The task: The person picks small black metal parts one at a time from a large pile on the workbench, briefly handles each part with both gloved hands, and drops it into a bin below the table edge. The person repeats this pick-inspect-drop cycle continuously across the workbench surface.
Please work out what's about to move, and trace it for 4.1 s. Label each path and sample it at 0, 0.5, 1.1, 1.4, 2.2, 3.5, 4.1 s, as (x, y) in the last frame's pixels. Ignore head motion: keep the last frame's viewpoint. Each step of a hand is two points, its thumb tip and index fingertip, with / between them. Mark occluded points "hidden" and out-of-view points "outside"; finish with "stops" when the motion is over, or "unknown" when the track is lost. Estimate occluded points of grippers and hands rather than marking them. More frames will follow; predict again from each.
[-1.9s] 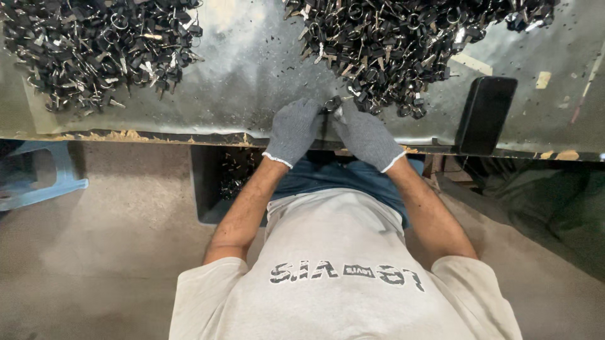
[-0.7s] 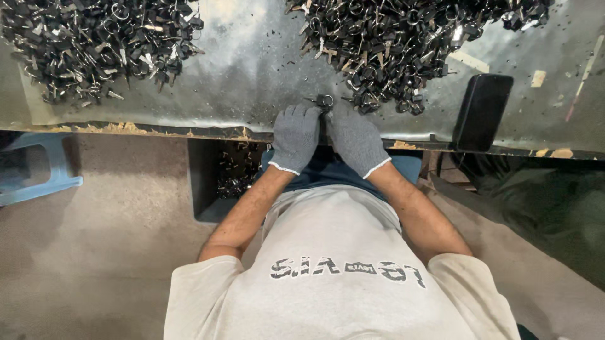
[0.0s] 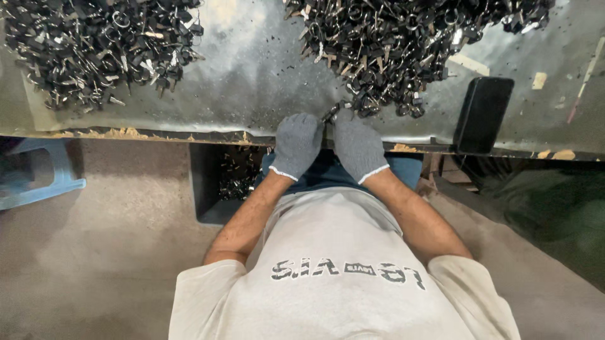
black-headed keys on ring: (333, 112) (182, 80) stops
black-headed keys on ring: hidden (354, 99) (330, 104) (327, 105) (328, 102) (331, 112) (328, 108)
left hand: (324, 121)/(319, 120) (351, 106)/(356, 92) (320, 116)/(320, 105) (321, 115)/(323, 106) (320, 114)/(323, 107) (323, 118)/(317, 116) (325, 121)/(319, 120)
right hand: (338, 126)/(346, 112) (336, 142)/(345, 124) (335, 122)/(347, 107) (331, 124)/(340, 111) (333, 127)/(338, 113) (334, 141)/(340, 115) (336, 145)/(346, 106)

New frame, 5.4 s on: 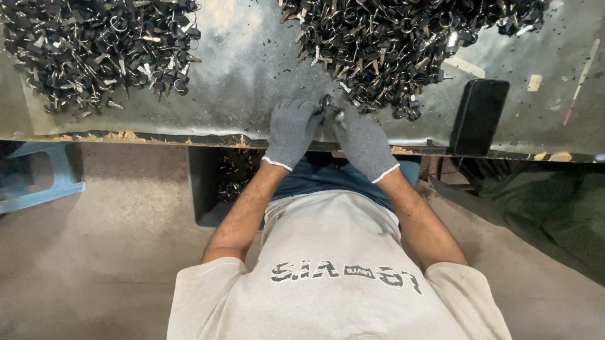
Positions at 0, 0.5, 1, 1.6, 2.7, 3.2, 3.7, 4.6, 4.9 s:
black-headed keys on ring: (327, 104) (327, 105) (326, 102) (325, 117) hidden hidden hidden hidden hidden
black-headed keys on ring: hidden hidden hidden hidden (358, 111) (341, 117) (342, 113) (330, 107) (326, 103)
small metal hand tool: (338, 117) hidden hidden hidden hidden (326, 140) (332, 140) hidden hidden
left hand: (319, 116)/(318, 106) (319, 116)/(322, 108) (316, 119)/(325, 99) (320, 124)/(312, 124) (344, 121)/(349, 111) (332, 122)/(332, 111) (337, 122)/(341, 99) (322, 120)/(325, 108) (324, 118)/(324, 109)
right hand: (338, 131)/(346, 111) (333, 120)/(340, 110) (329, 123)/(333, 111) (336, 132)/(339, 119) (333, 147)/(338, 131) (328, 149)/(335, 134) (333, 149)/(340, 132) (337, 129)/(340, 114) (333, 120)/(343, 96)

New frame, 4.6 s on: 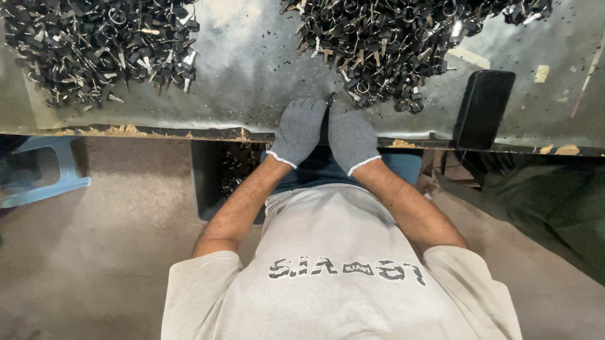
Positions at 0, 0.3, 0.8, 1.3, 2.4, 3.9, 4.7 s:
left hand: (323, 113)/(326, 102) (325, 111)/(325, 103) (325, 114)/(327, 100) (322, 114)/(331, 98) (326, 116)/(320, 112) (328, 101)/(329, 82) (320, 115)/(325, 106)
right hand: (338, 123)/(341, 108) (334, 113)/(344, 89) (338, 117)/(338, 88) (331, 121)/(336, 111) (338, 125)/(343, 106) (334, 128)/(341, 119) (338, 118)/(346, 105)

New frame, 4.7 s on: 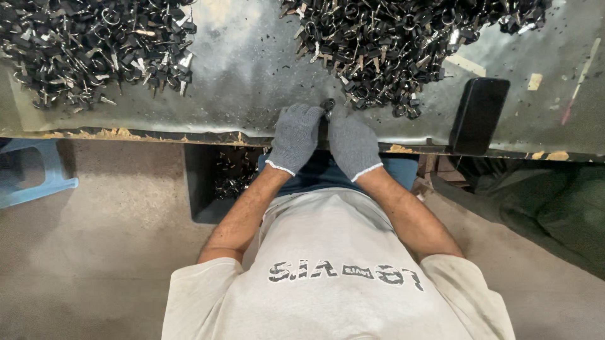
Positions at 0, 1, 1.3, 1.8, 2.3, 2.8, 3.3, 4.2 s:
black-headed keys on ring: (327, 107) (326, 109) (328, 106) (327, 109) (265, 84) hidden hidden hidden
black-headed keys on ring: hidden hidden hidden hidden hidden (337, 98) (334, 92) (352, 112)
small metal hand tool: hidden hidden hidden hidden (336, 118) (338, 131) (335, 100) hidden
left hand: (318, 119)/(323, 110) (318, 120)/(316, 114) (323, 120)/(319, 114) (323, 124)/(316, 119) (296, 108)/(290, 105) (329, 90)/(332, 78) (323, 104)/(322, 94) (339, 131)/(344, 111)
right hand: (335, 122)/(343, 108) (338, 133)/(339, 104) (338, 124)/(344, 109) (333, 140)/(336, 119) (333, 129)/(340, 106) (337, 139)/(344, 124) (332, 112)/(345, 100) (349, 124)/(357, 112)

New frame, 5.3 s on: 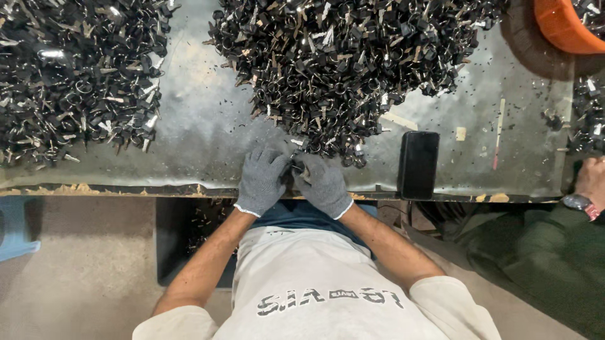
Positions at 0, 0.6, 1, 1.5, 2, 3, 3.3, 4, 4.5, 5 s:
small metal hand tool: hidden hidden hidden (304, 162) (313, 168) (302, 169) (299, 170) (295, 182) (293, 191) (303, 171)
left hand: (283, 176)/(288, 160) (293, 170)/(298, 156) (291, 167)/(290, 146) (289, 167)/(290, 157) (289, 171)/(289, 162) (285, 174)/(293, 158) (286, 176)/(283, 165) (286, 183)/(286, 175) (290, 172)/(285, 165) (289, 175)/(289, 166)
right hand: (292, 171)/(294, 149) (302, 168)/(305, 151) (311, 173)/(321, 156) (299, 173)/(309, 161) (308, 176)/(317, 170) (300, 178)/(306, 171) (301, 178)/(308, 162) (303, 190)/(307, 174) (293, 200)/(299, 183) (302, 184)/(312, 175)

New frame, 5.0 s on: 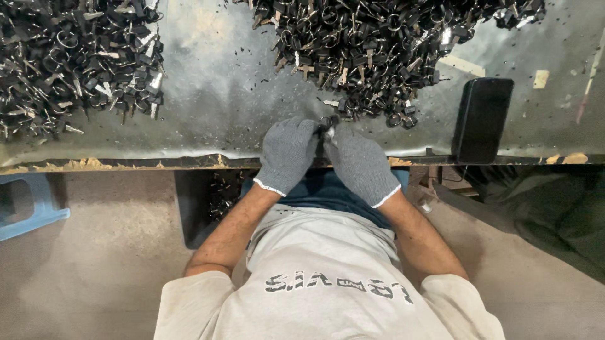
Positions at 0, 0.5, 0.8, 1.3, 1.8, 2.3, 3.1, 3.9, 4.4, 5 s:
black-headed keys on ring: (327, 125) (330, 121) (328, 122) (323, 123) (326, 117) (328, 121) (164, 68) stops
black-headed keys on ring: (339, 105) (339, 105) (339, 105) (339, 105) (339, 105) (339, 105) (335, 99) (322, 114) (322, 113) (326, 118)
left hand: (315, 138)/(315, 128) (315, 141)/(317, 127) (313, 134)/(312, 126) (310, 138)/(314, 119) (311, 139)/(310, 122) (316, 149)/(311, 149) (334, 108)/(337, 92) (314, 138)/(315, 127) (319, 144)/(321, 132) (311, 135)/(313, 116)
right hand: (331, 148)/(341, 137) (332, 139)/(335, 134) (335, 141)/(341, 128) (334, 145)/(339, 129) (327, 138)/(338, 120) (329, 148)/(337, 133) (331, 153)/(341, 127) (329, 147)/(339, 127) (335, 144)/(339, 138) (333, 140)/(341, 123)

